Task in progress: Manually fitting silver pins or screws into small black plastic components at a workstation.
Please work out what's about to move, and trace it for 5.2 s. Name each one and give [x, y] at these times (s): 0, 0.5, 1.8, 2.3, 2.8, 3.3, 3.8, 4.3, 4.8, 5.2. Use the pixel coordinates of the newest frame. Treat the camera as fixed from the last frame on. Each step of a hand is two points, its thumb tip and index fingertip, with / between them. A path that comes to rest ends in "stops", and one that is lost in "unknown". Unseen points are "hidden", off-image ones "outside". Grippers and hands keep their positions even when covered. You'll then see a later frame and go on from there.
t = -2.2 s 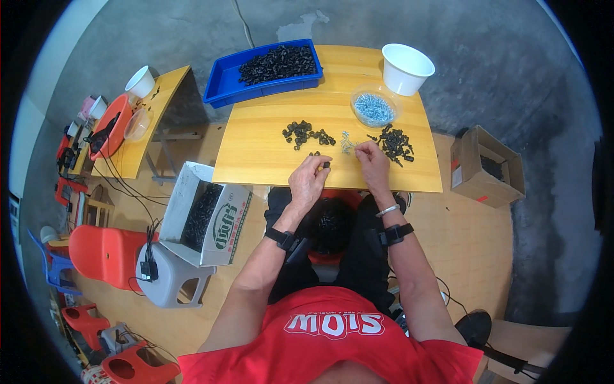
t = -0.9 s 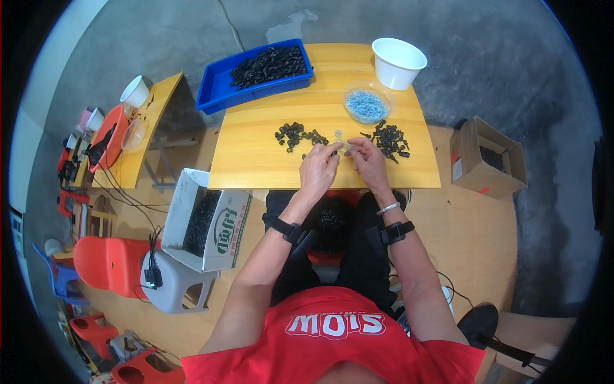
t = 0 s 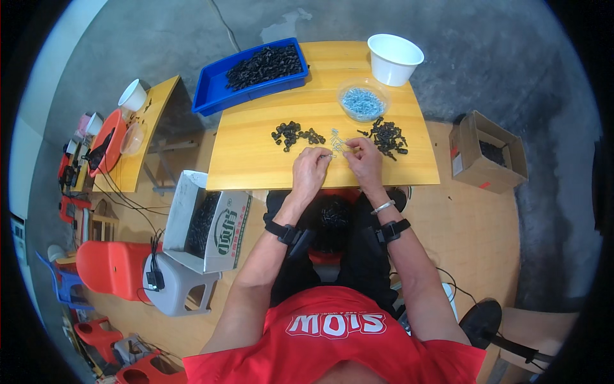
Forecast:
black plastic housing: hidden [326, 160] [324, 157] [318, 159] [309, 163] [304, 162] [292, 159] [309, 163] stops
small silver pin: [339, 153] [336, 158] [328, 158] [319, 160] [310, 164] [305, 162] hidden hidden hidden hidden
left hand: [329, 157]/[327, 154] [330, 164]/[327, 154] [325, 161]/[326, 154] [320, 161]/[320, 156] [310, 166]/[310, 160] [303, 166]/[302, 161] [292, 163]/[292, 158] [305, 161]/[310, 156] stops
right hand: [345, 152]/[348, 146] [338, 160]/[340, 158] [333, 158]/[334, 155] [327, 160]/[324, 155] [315, 163]/[313, 160] [315, 160]/[313, 155] [314, 157]/[312, 152] [317, 158]/[316, 159] [313, 160]/[315, 161] [311, 161]/[314, 163]

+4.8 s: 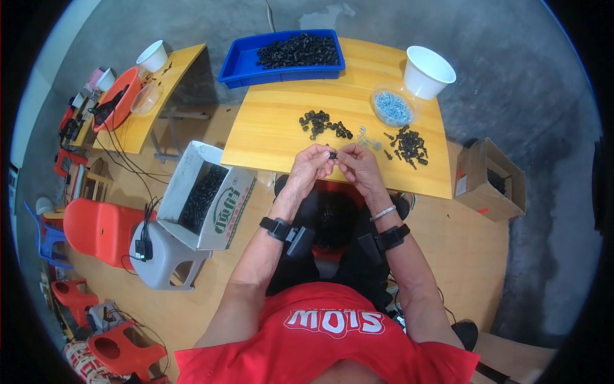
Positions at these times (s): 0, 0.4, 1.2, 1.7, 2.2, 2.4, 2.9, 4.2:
black plastic housing: hidden hidden hidden [308, 130] [315, 132] [310, 133] [331, 152] [333, 152]
small black plastic cap: [327, 146] [327, 146] [327, 146] [327, 146] [329, 147] [331, 148] [339, 157] [341, 157]
left hand: [326, 152]/[332, 151] [326, 153]/[331, 151] [336, 179]/[338, 177] [308, 135]/[306, 129] [317, 134]/[311, 131] [315, 136]/[311, 130] [325, 148]/[328, 144] [329, 150]/[333, 146]
right hand: [339, 153]/[340, 155] [337, 154]/[339, 156] [358, 152]/[360, 154] [351, 157]/[354, 160] [329, 150]/[331, 144] [332, 150]/[335, 147] [343, 157]/[340, 153] [370, 148]/[373, 147]

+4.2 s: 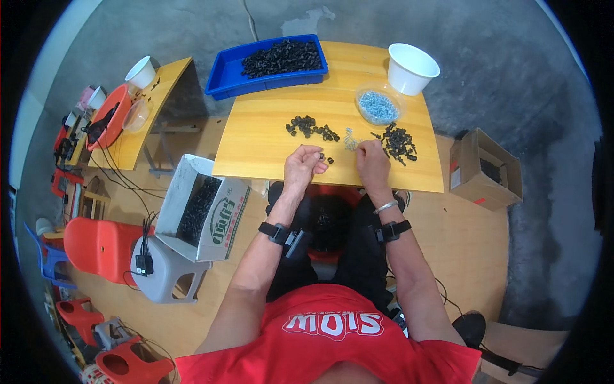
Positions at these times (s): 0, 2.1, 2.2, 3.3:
small silver pin: [357, 148] [319, 155] [318, 155] [322, 160]
right hand: [358, 149]/[360, 148] [323, 158]/[326, 157] [323, 159]/[326, 157] [326, 163]/[326, 159]

